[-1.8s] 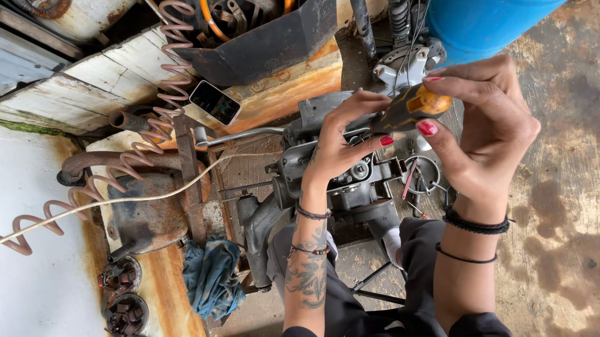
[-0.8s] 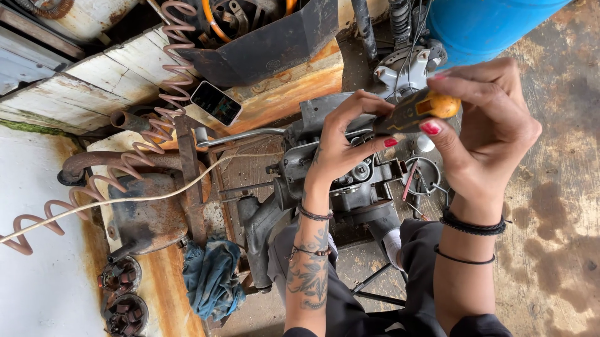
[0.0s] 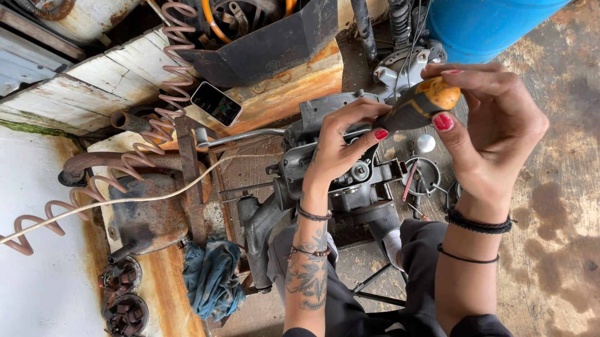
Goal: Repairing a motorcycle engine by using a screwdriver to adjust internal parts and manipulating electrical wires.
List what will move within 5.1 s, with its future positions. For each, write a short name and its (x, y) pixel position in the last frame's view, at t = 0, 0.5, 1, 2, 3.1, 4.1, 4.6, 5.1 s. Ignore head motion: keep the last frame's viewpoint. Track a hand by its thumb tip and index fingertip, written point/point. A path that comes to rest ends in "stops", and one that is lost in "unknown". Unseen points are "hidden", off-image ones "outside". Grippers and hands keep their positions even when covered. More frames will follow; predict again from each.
black and orange screwdriver: (412, 109) (413, 108) (413, 110) (418, 109) (413, 111) (419, 109) (417, 112) (422, 103)
left hand: (387, 130)/(395, 113) (389, 134)/(395, 113) (390, 133)/(396, 111) (398, 137)/(392, 114) (397, 136)/(392, 113) (391, 133)/(394, 113) stops
right hand: (440, 117)/(450, 84) (442, 117)/(454, 81) (437, 117)/(447, 80) (440, 113)/(457, 85) (433, 116)/(450, 93) (439, 127)/(458, 77) (437, 118)/(459, 79) (462, 102)/(471, 67)

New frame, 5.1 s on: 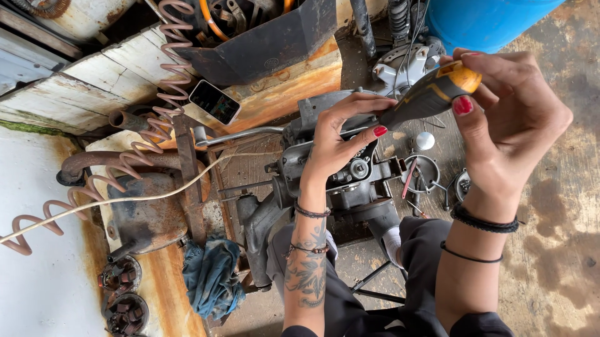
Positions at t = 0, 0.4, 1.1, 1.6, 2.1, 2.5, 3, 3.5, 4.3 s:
left hand: (386, 128)/(391, 105) (389, 130)/(393, 102) (393, 131)/(393, 110) (394, 134)/(395, 111) (397, 134)/(396, 111) (370, 120)/(399, 110) (342, 102)/(392, 104) (330, 98)/(388, 100) (330, 99)/(390, 100)
right hand: (461, 99)/(469, 63) (451, 106)/(459, 70) (434, 111)/(459, 72) (430, 114)/(462, 82) (447, 115)/(460, 81) (426, 118)/(449, 88) (445, 103)/(455, 68) (458, 95)/(462, 62) (446, 102)/(467, 72)

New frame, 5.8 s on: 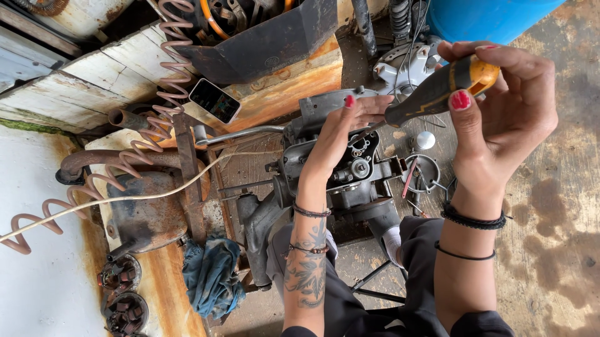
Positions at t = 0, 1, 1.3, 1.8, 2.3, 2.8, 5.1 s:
black and orange screwdriver: (431, 95) (456, 92) (421, 108) (336, 94) (334, 87) (333, 87) (337, 131)
left hand: (352, 102)/(389, 101) (363, 108)/(385, 106) (376, 129)/(390, 113) (319, 128)/(343, 113) (320, 119)/(341, 108) (319, 118)/(339, 107) (347, 149)/(348, 139)
right hand: (464, 90)/(483, 59) (501, 96)/(534, 60) (447, 105)/(481, 71) (411, 99)/(405, 86) (361, 142)/(369, 133) (374, 135)/(369, 133) (479, 186)/(479, 179)

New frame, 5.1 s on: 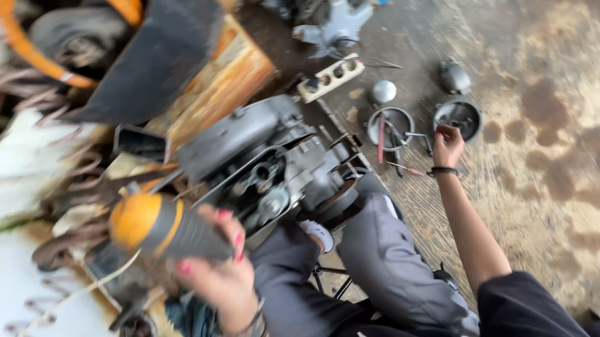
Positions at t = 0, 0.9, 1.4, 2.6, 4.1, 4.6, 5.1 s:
black and orange screwdriver: (178, 233) (168, 276) (237, 222) (235, 226) (237, 257) (235, 240) (223, 226)
left hand: (183, 266)/(214, 217) (220, 253)/(210, 244) (250, 237)/(237, 216) (247, 240)/(236, 218) (248, 251)/(246, 224) (246, 246)/(235, 218) (242, 240)/(227, 211)
right hand: (439, 136)/(436, 128) outside/(46, 312) (187, 264)/(200, 217) (204, 242)/(210, 225) (205, 305)/(214, 283) (205, 253)/(216, 236) (201, 221)/(192, 220)

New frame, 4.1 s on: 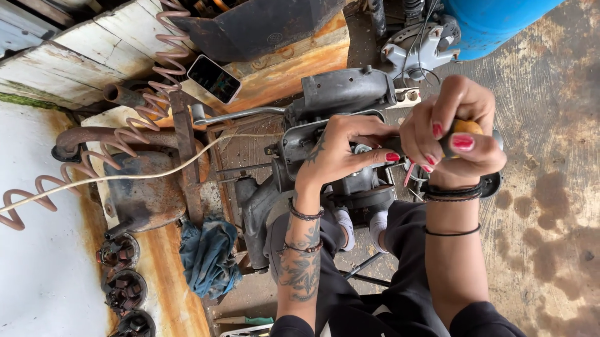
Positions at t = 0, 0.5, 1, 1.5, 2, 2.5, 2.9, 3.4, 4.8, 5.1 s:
black and orange screwdriver: (427, 141) (421, 131) (423, 115) (417, 109) (418, 107) (418, 107) (416, 104) (418, 104) (415, 113) (430, 118)
left hand: (396, 156)/(404, 135) (390, 154)/(392, 128) (395, 145)/(400, 115) (395, 142)/(395, 123) (393, 140)/(395, 126) (390, 137)/(393, 119) (389, 134)/(395, 116) (391, 136)/(393, 114) (390, 143)/(399, 122) (390, 144)/(398, 123)
right hand: (451, 140)/(449, 133) (486, 97)/(438, 111) (478, 79)/(437, 87) (460, 84)/(432, 73) (467, 83)/(431, 72) (464, 86)/(426, 71) (462, 78)/(431, 65) (464, 80)/(430, 61) (439, 101)/(447, 78) (484, 88)/(466, 80)

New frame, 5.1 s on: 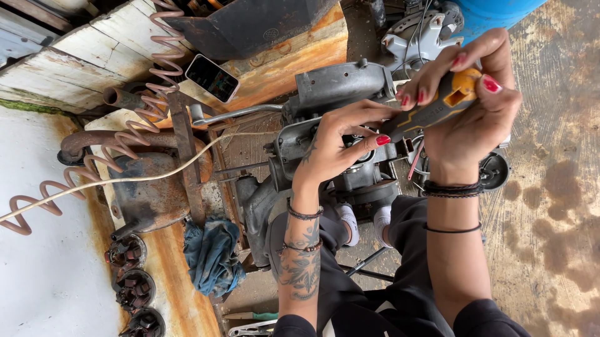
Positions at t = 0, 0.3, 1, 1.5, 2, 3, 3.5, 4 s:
black and orange screwdriver: (425, 110) (416, 105) (409, 114) (416, 112) (416, 114) (420, 112) stops
left hand: (385, 138)/(393, 117) (387, 141)/(391, 113) (392, 152)/(390, 119) (347, 105)/(363, 123) (304, 96)/(324, 116) (305, 106)/(299, 97) (388, 134)/(395, 115) (394, 135)/(397, 116)
right hand: (478, 78)/(460, 70) (467, 77)/(451, 68) (455, 108)/(428, 77) (484, 63)/(442, 78) (476, 69)/(442, 80) (495, 66)/(440, 75) (478, 79)/(425, 95) (457, 108)/(441, 69)

